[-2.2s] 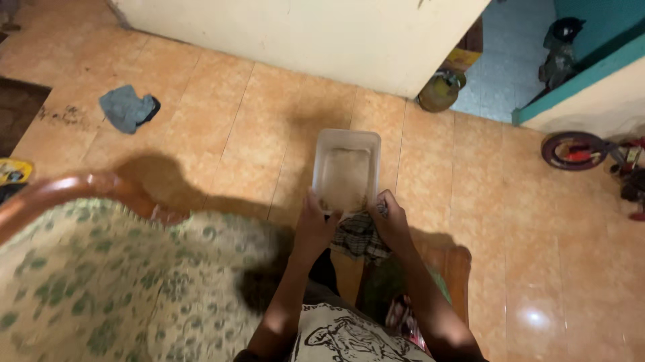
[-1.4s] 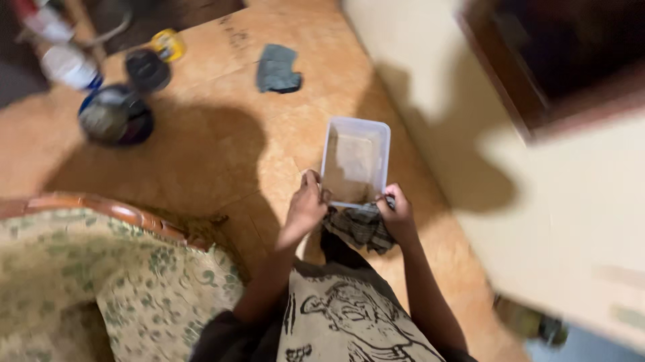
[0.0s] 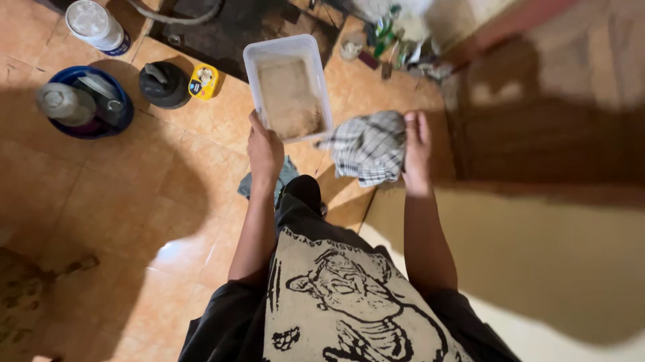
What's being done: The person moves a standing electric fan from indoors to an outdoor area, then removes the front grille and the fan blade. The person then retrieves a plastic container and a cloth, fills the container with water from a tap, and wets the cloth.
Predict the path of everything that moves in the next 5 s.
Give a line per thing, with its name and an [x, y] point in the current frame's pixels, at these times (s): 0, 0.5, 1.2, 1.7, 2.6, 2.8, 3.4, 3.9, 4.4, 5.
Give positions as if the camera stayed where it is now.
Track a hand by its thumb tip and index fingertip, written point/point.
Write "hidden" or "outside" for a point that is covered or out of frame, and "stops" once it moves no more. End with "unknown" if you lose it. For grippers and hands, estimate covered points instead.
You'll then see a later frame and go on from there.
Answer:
clear rectangular plastic container: [288, 88] outside outside outside [305, 6] [308, 4] [306, 7] [306, 9] [304, 19] [304, 10]
gray and white checkered cloth: [367, 147] outside outside outside outside outside outside [348, 14] [339, 17] outside
left hand: [267, 135]/[256, 108] [316, 15]/outside outside [300, 24]/[288, 14] [303, 32]/[292, 21] [305, 30]/[296, 20] [303, 34]/[293, 25] [302, 32]/[293, 23] [300, 39]/[293, 31] [297, 29]/[289, 18]
right hand: [411, 114]/[406, 111] outside outside outside outside outside outside [335, 11]/outside [341, 14]/[336, 6] outside

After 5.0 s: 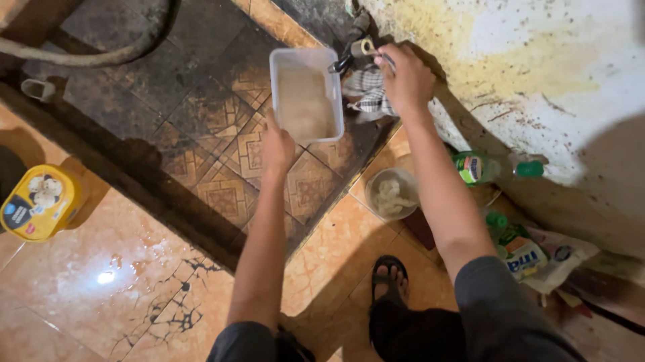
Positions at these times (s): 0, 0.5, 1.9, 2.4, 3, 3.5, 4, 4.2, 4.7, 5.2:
clear rectangular plastic container: [306, 96] [312, 79] [315, 86] [306, 92] [319, 91] [318, 93] [330, 94] [333, 93] [333, 92] [333, 100]
gray and white checkered cloth: [368, 93] [368, 93] [313, 156] [287, 164] [300, 189] [301, 176] [351, 228] [347, 210] [292, 122] [331, 118]
left hand: [281, 133]/[269, 107] [287, 121]/[279, 94] [314, 153]/[305, 148] [280, 159]/[273, 145] [293, 150]/[270, 146] [303, 140]/[272, 143] [345, 196]/[324, 192] [321, 183]/[325, 184] [236, 131]/[237, 111] [300, 129]/[296, 119]
right hand: [374, 62]/[380, 53] [338, 109]/[350, 93] [338, 118]/[348, 103] [333, 117]/[349, 93] [337, 124]/[350, 104] [337, 129]/[351, 111] [350, 117]/[358, 101] [353, 122]/[360, 107] [352, 130]/[358, 119] [355, 132]/[362, 124]

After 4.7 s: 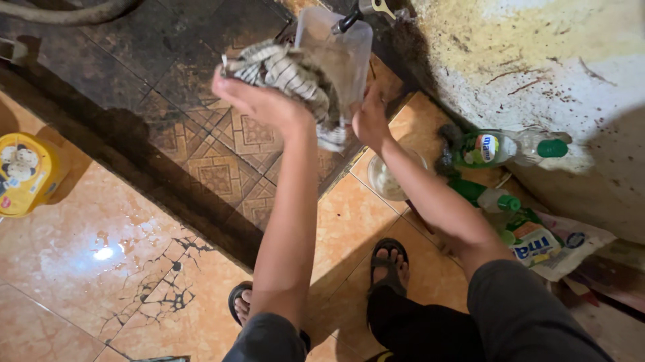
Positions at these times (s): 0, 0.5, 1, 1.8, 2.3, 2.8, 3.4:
clear rectangular plastic container: [337, 55] [336, 65] [328, 77] [343, 77] [327, 69] [329, 74] [320, 87]
gray and white checkered cloth: [290, 82] [334, 82] [328, 89] [340, 81] [313, 109] [317, 90] [299, 119]
left hand: [226, 91]/[228, 70] [299, 94]/[295, 83] [298, 105]/[291, 85] [292, 103]/[292, 80] [280, 98]/[288, 69] [276, 93]/[279, 71] [275, 107]/[275, 88]
right hand: [356, 100]/[363, 88] [360, 103]/[367, 94] [347, 102]/[365, 80] [332, 98]/[321, 86] [309, 94]/[292, 89] [328, 73]/[319, 55] [305, 120]/[282, 107]

